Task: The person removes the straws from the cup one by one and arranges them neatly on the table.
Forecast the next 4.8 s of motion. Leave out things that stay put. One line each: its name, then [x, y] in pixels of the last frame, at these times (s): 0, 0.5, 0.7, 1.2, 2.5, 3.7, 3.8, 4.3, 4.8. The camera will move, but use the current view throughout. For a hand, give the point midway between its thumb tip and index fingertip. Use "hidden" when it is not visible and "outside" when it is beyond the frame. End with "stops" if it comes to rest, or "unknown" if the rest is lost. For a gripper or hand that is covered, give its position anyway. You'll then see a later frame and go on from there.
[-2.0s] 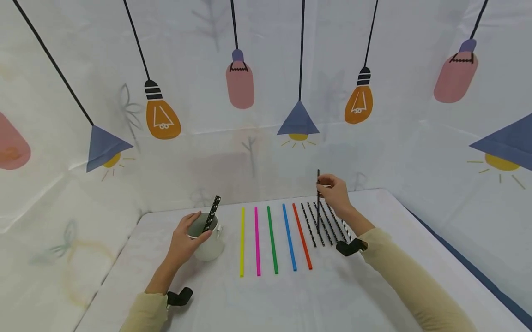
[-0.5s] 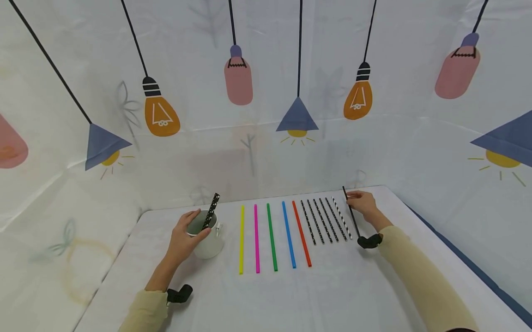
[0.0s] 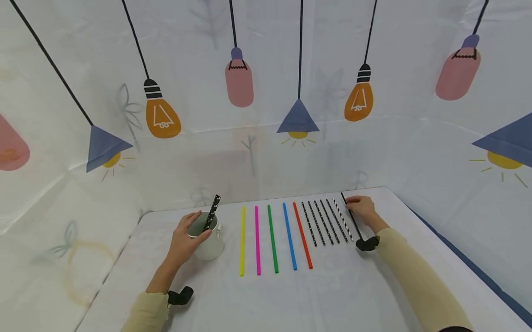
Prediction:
right hand: [350, 204] [348, 207] [348, 208] [348, 208] [349, 209] [324, 185] [310, 182] [259, 186] [224, 198]

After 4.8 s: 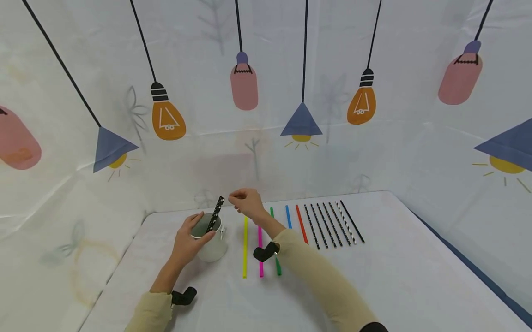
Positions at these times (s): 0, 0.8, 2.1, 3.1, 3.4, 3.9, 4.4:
black straw with white pattern: [216, 214] [216, 214] [274, 195] [346, 203] [355, 206] [358, 211] [358, 216]
right hand: [228, 199] [218, 206] [279, 166] [346, 181] [353, 187] [355, 196] [354, 203]

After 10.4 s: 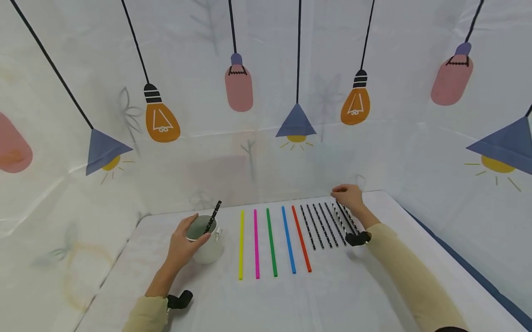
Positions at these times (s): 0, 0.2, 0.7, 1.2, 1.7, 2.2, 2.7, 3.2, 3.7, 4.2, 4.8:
black dotted straw: [214, 217] [214, 217] [214, 217] [214, 217] [212, 216] [209, 214] [243, 189] [286, 188] [325, 197] [350, 202] [358, 215]
right hand: [335, 193] [309, 187] [248, 196] [217, 209] [211, 212] [215, 203] [249, 169] [290, 168] [327, 178] [349, 185] [356, 199]

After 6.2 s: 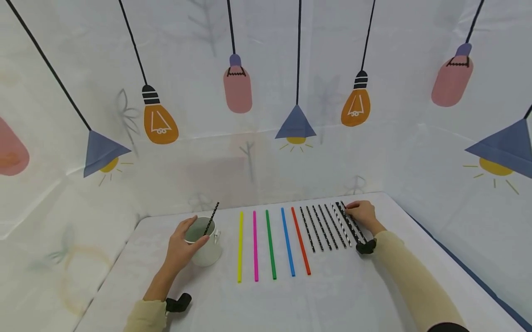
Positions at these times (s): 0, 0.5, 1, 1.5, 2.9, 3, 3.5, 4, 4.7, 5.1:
black dotted straw: [212, 218] [212, 218] [212, 218] [212, 218] [212, 218] [212, 218] [212, 218] [214, 221] [217, 215] [240, 208]
right hand: [350, 211] [351, 212] [351, 211] [351, 211] [264, 193] [254, 196] [218, 210] [208, 219] [219, 209] [247, 187]

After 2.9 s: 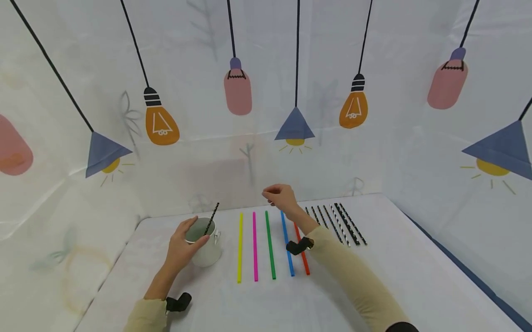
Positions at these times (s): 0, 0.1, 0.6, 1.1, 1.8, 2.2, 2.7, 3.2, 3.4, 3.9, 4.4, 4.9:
black dotted straw: [212, 219] [212, 219] [212, 219] [214, 221] [217, 215] [240, 208] [280, 207] [325, 209] [341, 209] [362, 213] [362, 216] [360, 221]
right hand: [263, 194] [254, 196] [218, 210] [208, 219] [219, 209] [246, 187] [280, 190] [326, 197] [340, 196] [360, 202] [359, 208] [357, 213]

